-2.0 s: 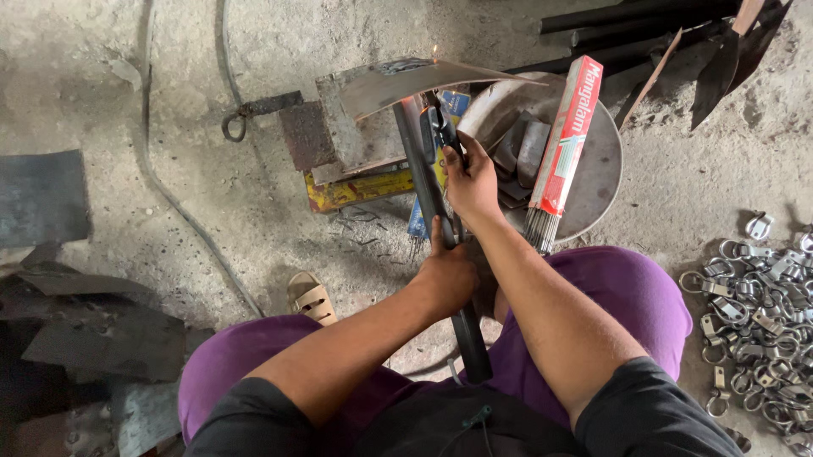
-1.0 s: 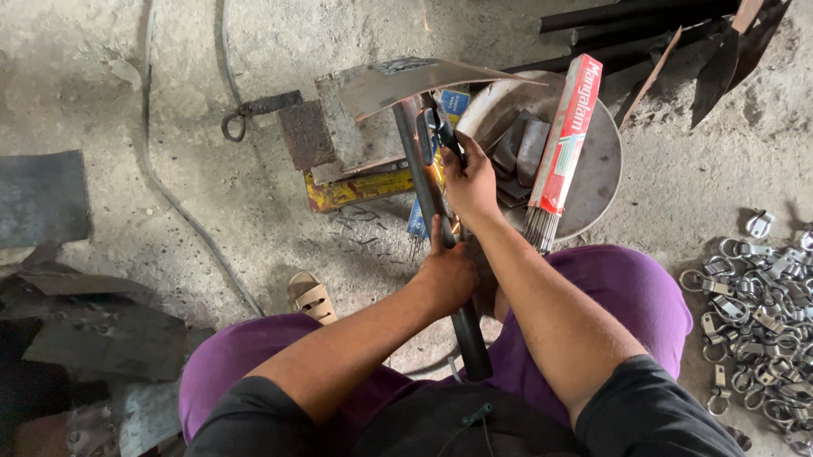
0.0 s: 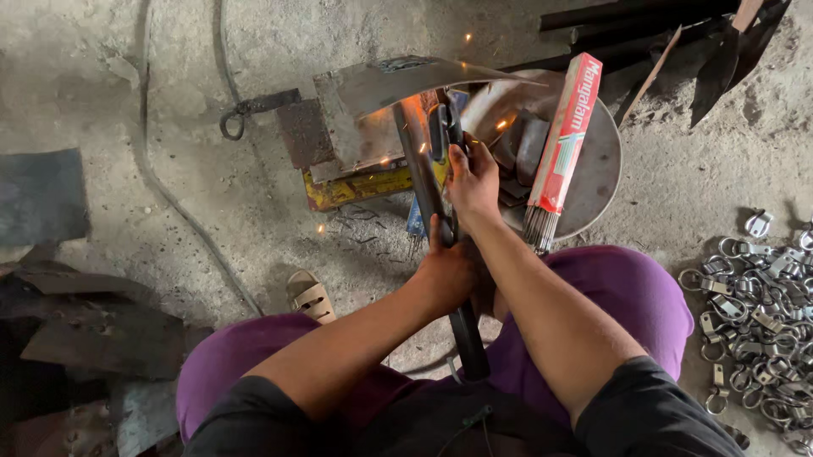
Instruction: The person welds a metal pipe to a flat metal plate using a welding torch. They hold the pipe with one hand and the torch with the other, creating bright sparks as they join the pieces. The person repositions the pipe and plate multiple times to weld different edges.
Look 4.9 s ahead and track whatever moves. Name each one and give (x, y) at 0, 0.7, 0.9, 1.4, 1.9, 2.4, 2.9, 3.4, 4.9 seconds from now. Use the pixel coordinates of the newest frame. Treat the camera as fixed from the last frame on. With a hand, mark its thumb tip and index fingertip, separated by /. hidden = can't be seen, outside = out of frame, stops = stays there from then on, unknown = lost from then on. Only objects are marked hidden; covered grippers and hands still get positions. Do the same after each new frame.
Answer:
metal pipe with attached plate: (422, 171) (419, 149) (413, 148) (386, 133) (324, 110) (298, 111) (277, 115) (285, 124) (277, 119)
black welding electrode holder: (452, 132) (488, 127) (503, 123) (517, 125) (487, 133) (466, 124) (445, 124) (437, 143) (465, 173)
left hand: (464, 285)/(471, 274) (447, 267)/(464, 271) (452, 254)/(462, 244) (381, 237)/(396, 225) (268, 112)/(227, 110) (264, 80)/(223, 74) (225, 93)/(187, 88) (262, 109)/(220, 106) (246, 101)/(199, 94)
right hand: (451, 135)/(450, 125) (490, 140)/(493, 125) (507, 145)/(509, 133) (520, 144)/(522, 129) (491, 147)/(493, 130) (477, 154)/(477, 133) (451, 146)/(454, 149) (421, 172)/(423, 139) (457, 181)/(460, 193)

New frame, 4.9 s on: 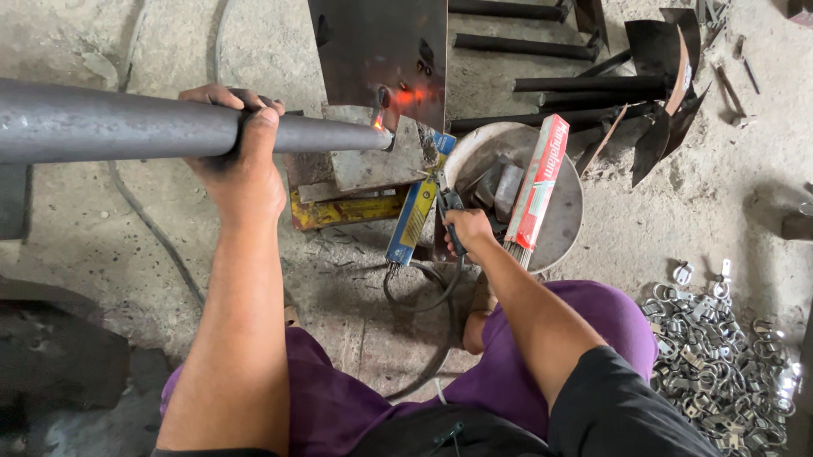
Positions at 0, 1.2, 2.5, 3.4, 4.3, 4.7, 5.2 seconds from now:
black welding electrode holder: (450, 207) (444, 194) (423, 166) (427, 167) stops
right hand: (441, 213)/(443, 225) (434, 201)/(436, 197) (405, 198)/(436, 145) (411, 199)/(445, 151) (407, 201)/(443, 157) (417, 180)/(443, 156) (417, 202)/(442, 156)

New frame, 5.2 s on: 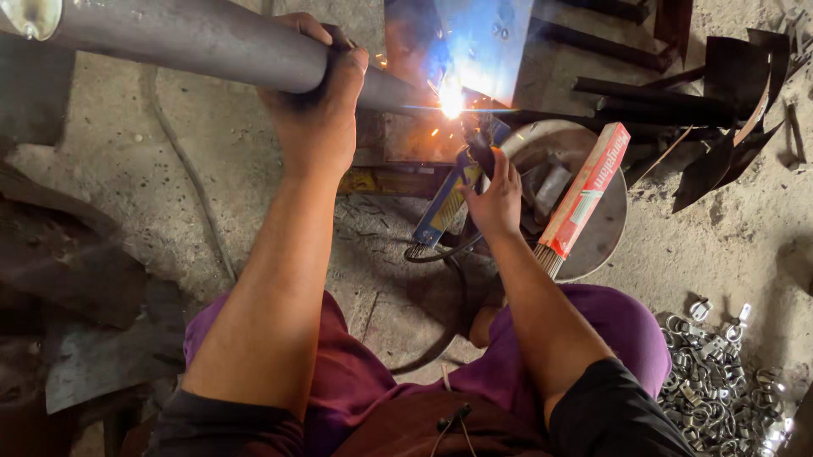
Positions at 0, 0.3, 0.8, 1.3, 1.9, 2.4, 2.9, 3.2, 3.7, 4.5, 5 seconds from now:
metal pipe with attached plate: (371, 88) (374, 88) (374, 89) (371, 90) (370, 89) (368, 89) (389, 90) (441, 83) (481, 39) (446, 38) (465, 105)
black welding electrode holder: (479, 150) (477, 151) (480, 152) (478, 152) (477, 153) (477, 155) (505, 138) (527, 153) (558, 207) (561, 196) (483, 185)
left hand: (360, 58)/(320, 38) (357, 60)/(319, 40) (360, 60)/(323, 41) (357, 56)/(317, 38) (353, 58)/(316, 41) (350, 58)/(312, 39) (390, 61)/(359, 45) (481, 127)/(466, 85) (527, 17)/outside outside (416, 66)/(400, 16)
right hand: (457, 185)/(494, 142) (467, 181)/(497, 140) (460, 184)/(493, 143) (461, 184)/(494, 143) (460, 184)/(490, 142) (459, 187)/(490, 145) (484, 161)/(506, 127) (519, 167)/(511, 145) (549, 208)/(548, 193) (531, 228)/(539, 207) (468, 224)/(509, 173)

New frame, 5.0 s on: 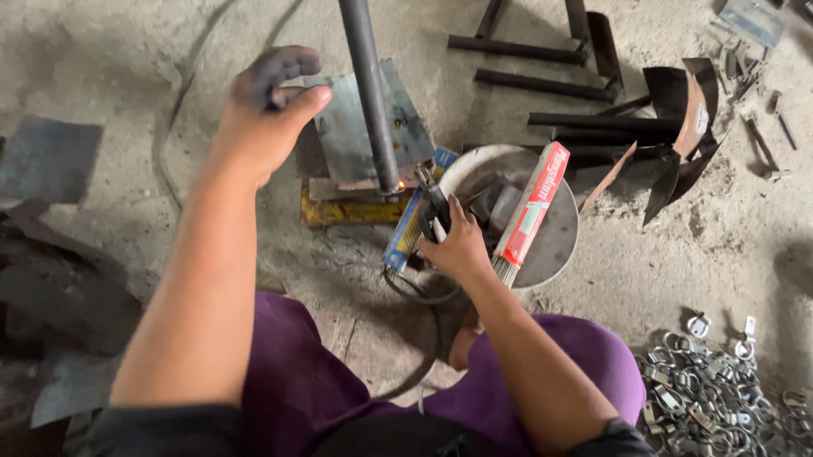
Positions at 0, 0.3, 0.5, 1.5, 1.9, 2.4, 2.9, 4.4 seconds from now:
black welding electrode holder: (433, 206) (434, 210) (432, 208) (429, 221) (424, 219) (438, 228) (422, 227) (590, 269)
left hand: (324, 97)/(312, 64) (315, 149)/(310, 137) (315, 150)/(306, 136) (313, 147)/(302, 131) (315, 146)/(305, 130) (311, 145)/(303, 131) (287, 148)/(278, 134) (501, 289)/(487, 276)
right hand: (423, 242)/(456, 193) (418, 240)/(453, 196) (415, 238)/(450, 194) (413, 245)/(445, 199) (412, 253)/(443, 201) (440, 216)/(430, 222) (420, 243)/(433, 213) (603, 273)/(575, 251)

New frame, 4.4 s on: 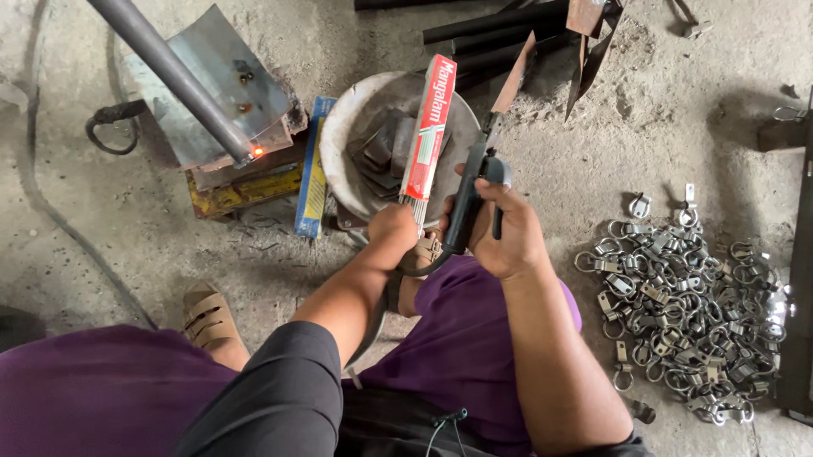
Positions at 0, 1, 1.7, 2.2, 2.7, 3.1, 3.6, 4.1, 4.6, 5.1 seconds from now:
black welding electrode holder: (475, 184) (405, 180) (337, 195) (333, 203) (330, 220) (347, 206) (322, 240) (355, 212) (349, 201) (354, 194)
welding rod: hidden (320, 262) (141, 377) (210, 280) (219, 303) (225, 246) (197, 199) (246, 162) (263, 154) (279, 156)
left hand: (425, 228)/(410, 219) (244, 293)/(243, 286) (140, 275)/(152, 275) (227, 275)/(222, 266) (246, 277)/(243, 269) (214, 261)/(213, 251) (150, 215)/(137, 210) (131, 208)/(108, 200) (141, 208)/(128, 203) (143, 209)/(130, 207)
right hand: (485, 184)/(459, 169) (396, 183)/(393, 174) (316, 205)/(323, 195) (326, 233)/(342, 196) (318, 251)/(334, 214) (337, 225)/(343, 196) (316, 260)/(317, 232) (337, 251)/(371, 183) (330, 239)/(366, 172) (334, 239)/(373, 171)

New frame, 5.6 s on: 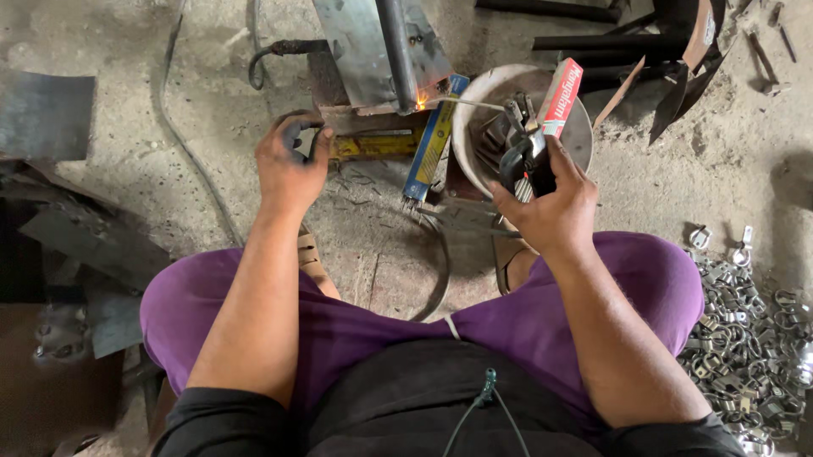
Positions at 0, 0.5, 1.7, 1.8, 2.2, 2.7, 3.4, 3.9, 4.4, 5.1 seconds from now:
black welding electrode holder: (523, 152) (577, 143) (512, 164) (511, 165) (512, 167) (521, 165) (506, 169) (514, 176) (505, 178) (505, 171)
welding rod: (464, 102) (503, 95) (463, 110) (462, 110) (463, 110) (477, 105) (459, 112) (471, 121) (452, 121) hidden
right hand: (495, 187)/(545, 133) (540, 162)/(565, 145) (485, 211)/(523, 144) (486, 212)/(520, 145) (488, 212)/(524, 140) (492, 204)/(545, 138) (478, 211)/(500, 154) (486, 216)/(532, 147) (478, 221)/(524, 154) (486, 210)/(507, 164)

